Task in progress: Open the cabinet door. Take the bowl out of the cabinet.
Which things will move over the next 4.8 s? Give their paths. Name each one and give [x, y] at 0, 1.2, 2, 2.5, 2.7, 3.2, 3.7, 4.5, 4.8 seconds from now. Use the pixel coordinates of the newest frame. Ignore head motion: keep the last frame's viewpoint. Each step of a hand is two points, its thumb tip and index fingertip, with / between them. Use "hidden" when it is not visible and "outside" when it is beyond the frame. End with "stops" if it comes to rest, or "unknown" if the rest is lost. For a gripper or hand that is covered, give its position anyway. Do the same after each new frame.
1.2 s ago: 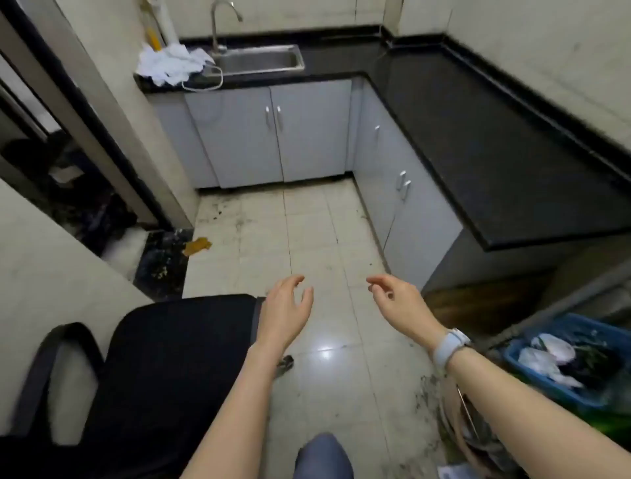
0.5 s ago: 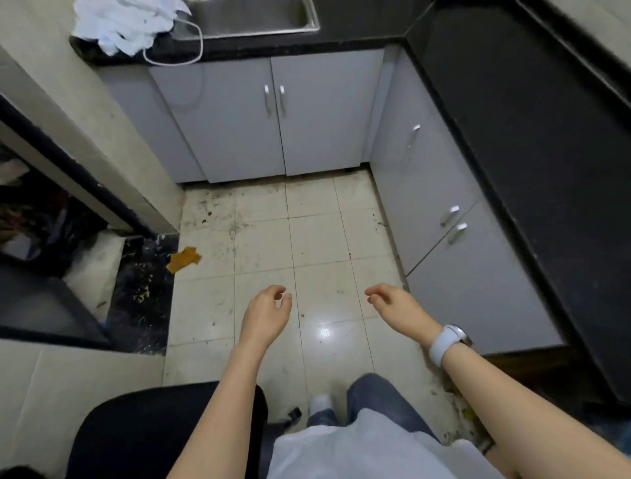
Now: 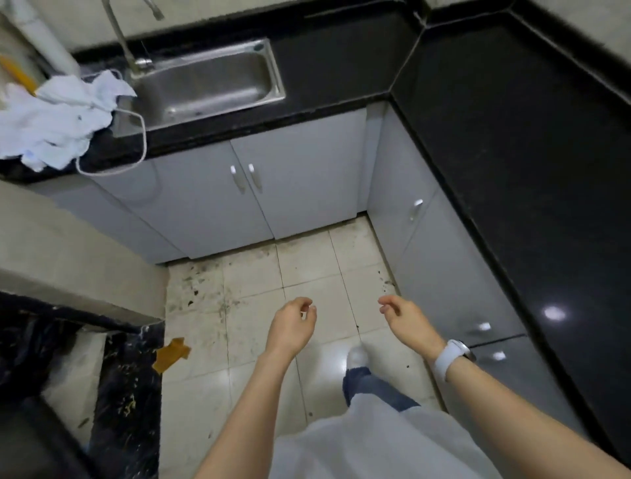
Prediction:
gray cabinet door: [398, 190] [397, 182] [360, 158] [347, 152] [341, 156] stops
white bowl with red patterned rim: hidden hidden [431, 188] [431, 188] [431, 188] [431, 188] [429, 183] [378, 165] [432, 197]
left hand: [311, 310]/[310, 305] [410, 213]/[421, 204] [332, 160]/[338, 156] [310, 162]/[317, 144] [334, 181]/[344, 174] [384, 208]/[401, 198] [377, 208]/[389, 198] [367, 173]/[377, 175] [437, 185]/[457, 187]
right hand: [386, 310]/[378, 305] [436, 230]/[447, 244] [322, 194]/[330, 183] [337, 193]/[337, 190] [360, 207]/[359, 204] [414, 212]/[417, 209] [422, 206]/[422, 201] [371, 223]/[374, 227] [406, 261]/[416, 263]

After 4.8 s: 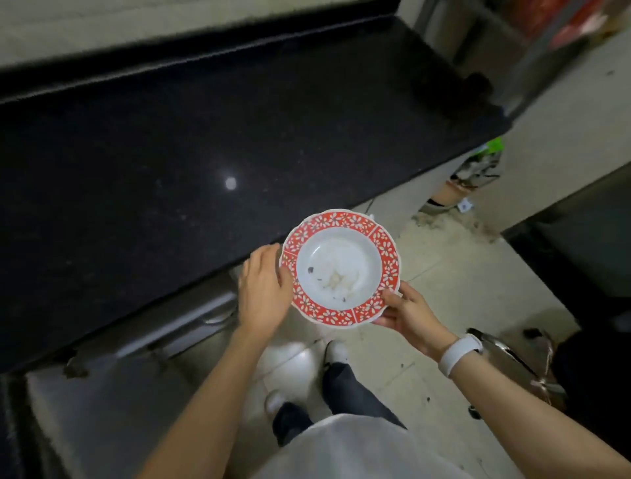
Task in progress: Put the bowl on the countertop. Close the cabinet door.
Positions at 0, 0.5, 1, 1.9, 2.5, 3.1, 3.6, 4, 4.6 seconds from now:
gray cabinet door: [108, 420] [108, 420] [108, 420] [108, 420] [108, 420] [108, 420] [108, 420] [108, 420] [146, 399]
white bowl with red patterned rim: [339, 268] [486, 147] [512, 73] outside outside outside hidden hidden hidden
left hand: [282, 266]/[278, 244] [393, 146]/[388, 127] [413, 106]/[403, 90] [400, 83]/[380, 69] [399, 84]/[378, 72] [385, 174]/[370, 176] [345, 470]/outside outside outside
right hand: [380, 291]/[375, 281] [485, 195]/[479, 188] [501, 127]/[495, 124] [424, 42]/[417, 42] [419, 33]/[409, 44] [402, 144]/[396, 145] [342, 334]/[346, 346] outside outside/[178, 473]

